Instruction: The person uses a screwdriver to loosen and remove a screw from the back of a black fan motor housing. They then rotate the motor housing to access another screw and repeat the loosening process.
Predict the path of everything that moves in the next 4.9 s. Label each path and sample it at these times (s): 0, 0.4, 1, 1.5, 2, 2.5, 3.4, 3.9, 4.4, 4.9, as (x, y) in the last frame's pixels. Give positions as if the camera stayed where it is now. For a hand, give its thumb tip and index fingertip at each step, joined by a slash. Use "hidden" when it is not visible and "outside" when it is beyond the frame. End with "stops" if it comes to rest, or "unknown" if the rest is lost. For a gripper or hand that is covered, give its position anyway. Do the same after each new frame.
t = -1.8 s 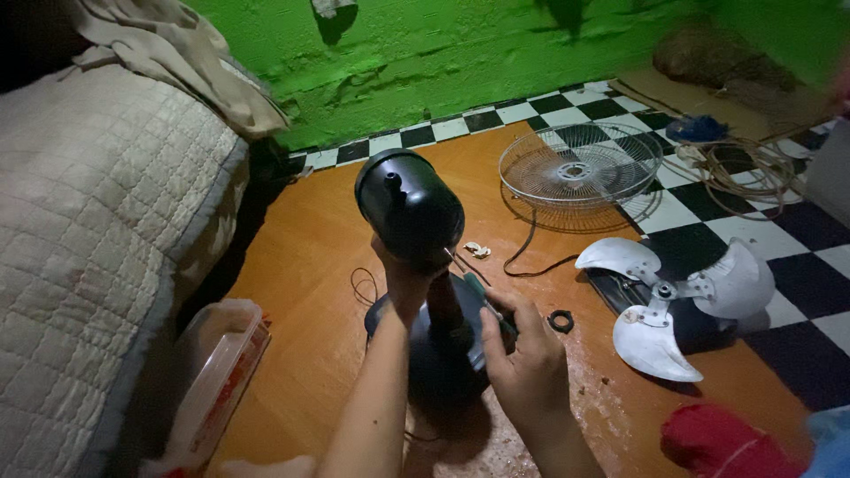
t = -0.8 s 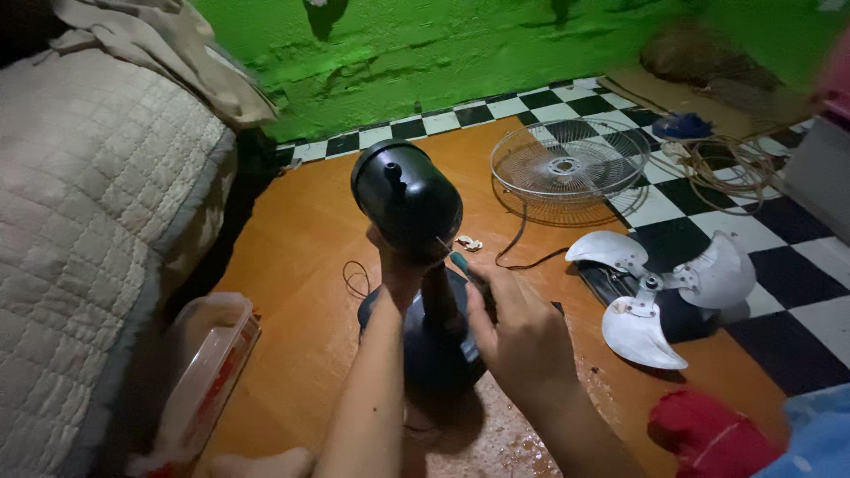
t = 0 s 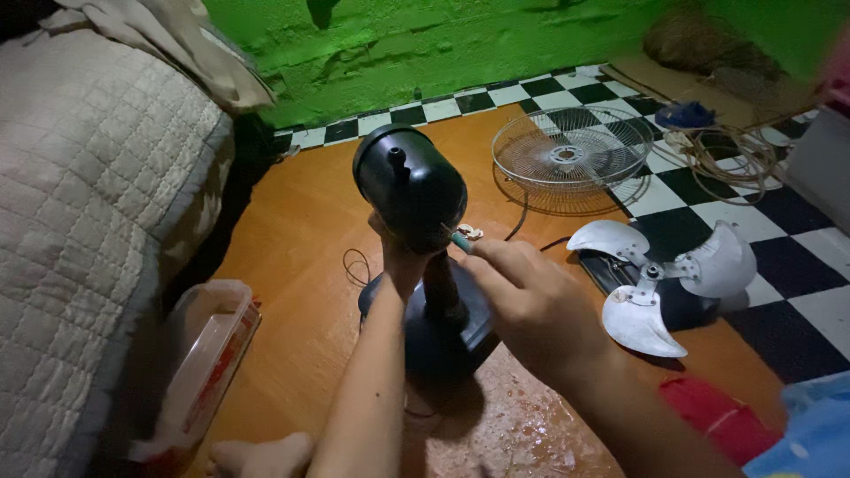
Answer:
black fan body with motor housing: (428, 251) (428, 251) (429, 253) (424, 252) (417, 249) (420, 244) (425, 256) (425, 249) (424, 249) (435, 279)
green-handled screwdriver: (466, 244) (462, 239) (471, 236) (454, 239) (436, 225) (452, 223) (461, 260) (477, 269) (486, 274) (518, 293)
left hand: (452, 241)/(398, 199) (453, 237)/(390, 200) (452, 237)/(388, 200) (451, 235)/(391, 201) (455, 237)/(392, 197) (448, 233)/(399, 193) (453, 238)/(391, 207) (451, 239)/(392, 202) (456, 234)/(387, 197) (459, 268)/(402, 225)
right hand: (488, 284)/(470, 257) (485, 275)/(466, 241) (478, 239)/(492, 206) (449, 256)/(457, 218) (448, 247)/(446, 217) (469, 253)/(467, 230) (459, 280)/(475, 271) (479, 293)/(492, 275) (488, 299)/(505, 275) (517, 317)/(527, 297)

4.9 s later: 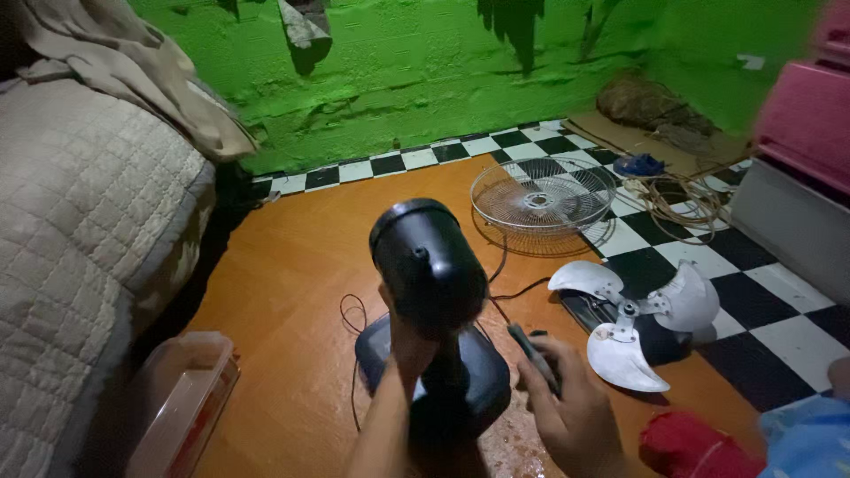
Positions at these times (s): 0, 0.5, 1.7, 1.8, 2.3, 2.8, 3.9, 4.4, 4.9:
black fan body with motor housing: (437, 329) (447, 370) (430, 316) (430, 316) (429, 317) (425, 319) (428, 318) (426, 316) (423, 311)
green-handled screwdriver: (525, 344) (562, 391) (500, 378) (498, 373) (478, 353) (470, 352) (463, 325) (460, 321) (496, 294)
left hand: (459, 318)/(403, 277) (471, 357)/(421, 314) (448, 303)/(421, 264) (447, 303)/(416, 263) (441, 302)/(412, 264) (442, 300)/(420, 269) (449, 301)/(401, 265) (445, 299)/(397, 262) (451, 288)/(387, 262)
right hand: (526, 368)/(533, 347) (561, 413)/(574, 391) (502, 401)/(506, 367) (498, 395)/(501, 362) (480, 380)/(482, 346) (476, 378)/(477, 344) (506, 378)/(464, 332) (505, 370)/(463, 327) (511, 302)/(520, 312)

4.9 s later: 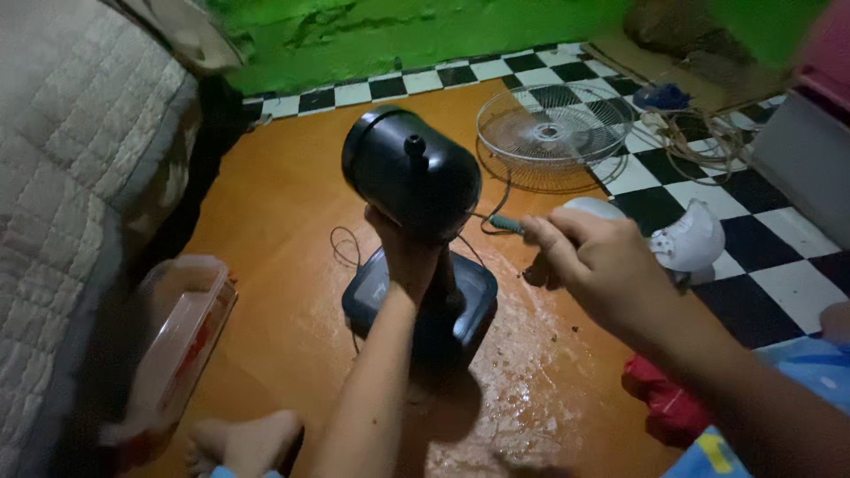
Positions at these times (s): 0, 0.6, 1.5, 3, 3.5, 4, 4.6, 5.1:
black fan body with motor housing: (425, 243) (424, 244) (423, 238) (456, 235) (455, 229) (453, 223) (437, 227) (441, 225)
green-handled screwdriver: (509, 224) (521, 210) (519, 215) (536, 235) (528, 220) (534, 212) (526, 226) (511, 228)
left hand: (456, 219)/(387, 188) (455, 220)/(383, 194) (451, 216)/(383, 189) (442, 184)/(448, 117) (448, 120)/(444, 110) (456, 118)/(448, 101) (443, 131)/(443, 113) (442, 129)/(448, 112)
right hand: (526, 233)/(534, 245) (536, 212)/(548, 167) (542, 223)/(562, 232) (545, 256)/(550, 235) (537, 237)/(544, 219) (546, 237)/(548, 209) (540, 252)/(548, 222) (520, 258)/(527, 224)

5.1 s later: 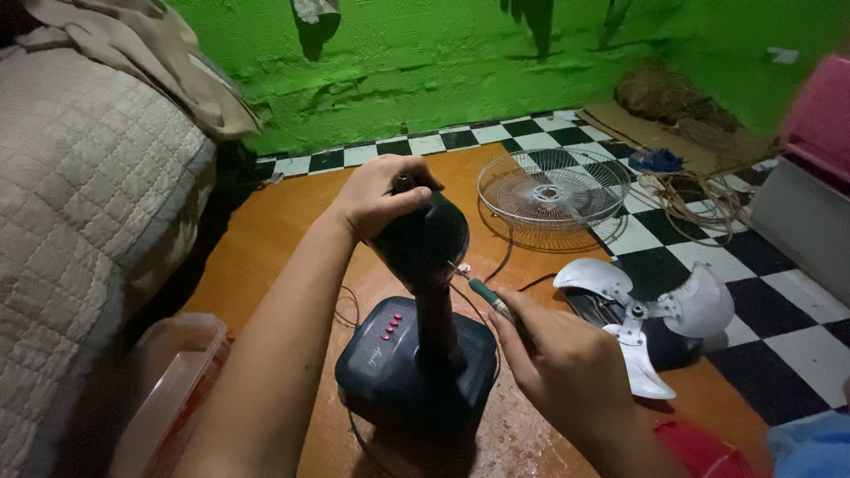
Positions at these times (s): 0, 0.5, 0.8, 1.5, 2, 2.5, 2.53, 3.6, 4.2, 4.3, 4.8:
green-handled screwdriver: (486, 293) (485, 294) (483, 292) (482, 292) (502, 299) (488, 290) (487, 289) (503, 296) (501, 296) (503, 297) (541, 337)
left hand: (426, 201)/(433, 186) (428, 203)/(433, 186) (428, 204)/(433, 188) (429, 203)/(431, 187) (430, 208)/(432, 190) (429, 208)/(431, 189) (429, 208)/(430, 189) (438, 201)/(434, 196) (437, 200)/(432, 197) (439, 200)/(434, 194) (418, 226)/(430, 169)
right hand: (495, 323)/(501, 290) (495, 325)/(499, 290) (497, 325)/(498, 286) (496, 309)/(499, 303) (519, 317)/(518, 297) (498, 310)/(502, 289) (496, 313)/(500, 288) (494, 288)/(495, 314) (499, 280)/(481, 302) (502, 280)/(483, 303) (541, 331)/(529, 316)

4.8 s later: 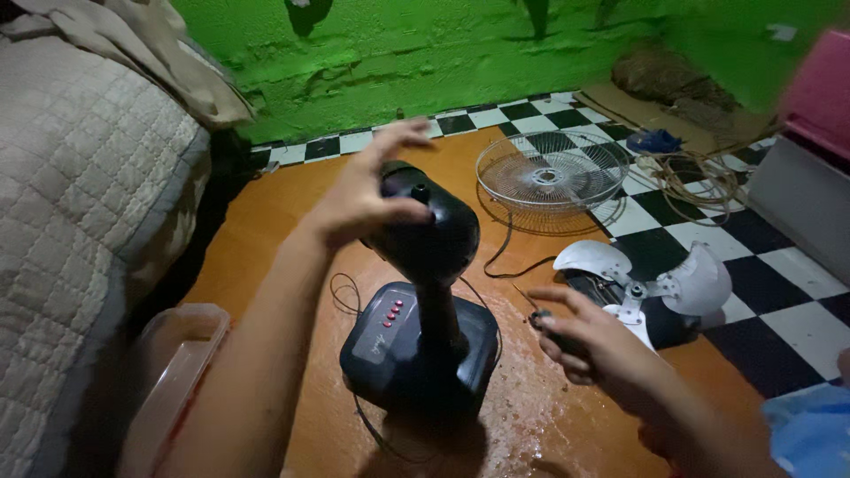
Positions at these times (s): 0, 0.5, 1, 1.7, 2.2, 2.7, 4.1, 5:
black fan body with motor housing: (429, 281) (432, 282) (427, 284) (397, 283) (397, 285) (410, 289) (415, 289) (413, 279)
green-handled screwdriver: (545, 323) (523, 358) (543, 417) (545, 433) (538, 428) (535, 437) hidden hidden
left hand: (418, 213)/(428, 154) (316, 233)/(321, 212) (445, 305)/(439, 283) (419, 258)/(392, 258) (413, 277)/(410, 263) (419, 263)/(389, 241) (388, 191)/(383, 165) (392, 239)/(357, 163)
right hand: (545, 316)/(531, 301) (510, 368)/(500, 342) (524, 424)/(514, 412) (528, 433)/(519, 424) (528, 433)/(517, 425) (525, 437)/(516, 429) (437, 220)/(429, 182) (452, 238)/(446, 210)

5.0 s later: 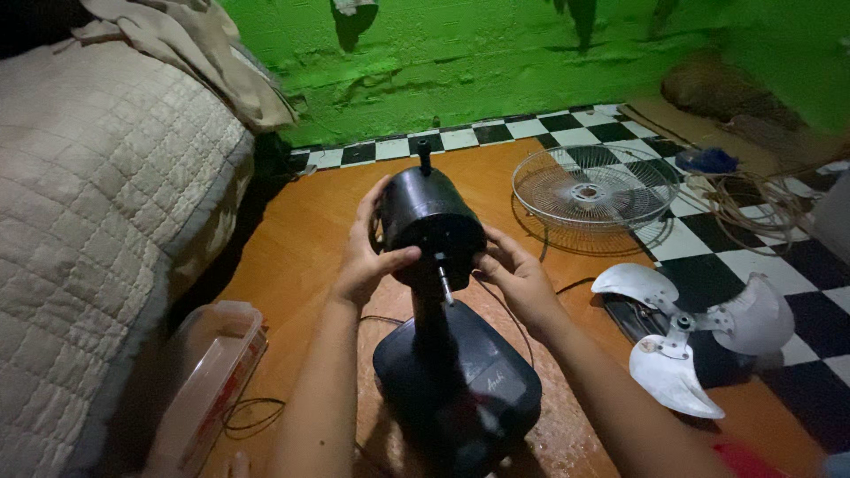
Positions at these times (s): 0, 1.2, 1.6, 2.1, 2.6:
left hand: (418, 257)/(389, 178) (432, 267)/(395, 186) (445, 286)/(405, 231) (439, 283)/(429, 257) (424, 315)/(404, 290)
right hand: (480, 259)/(476, 229) (463, 276)/(461, 241) (463, 289)/(455, 258) (470, 304)/(464, 257) (538, 334)/(534, 328)

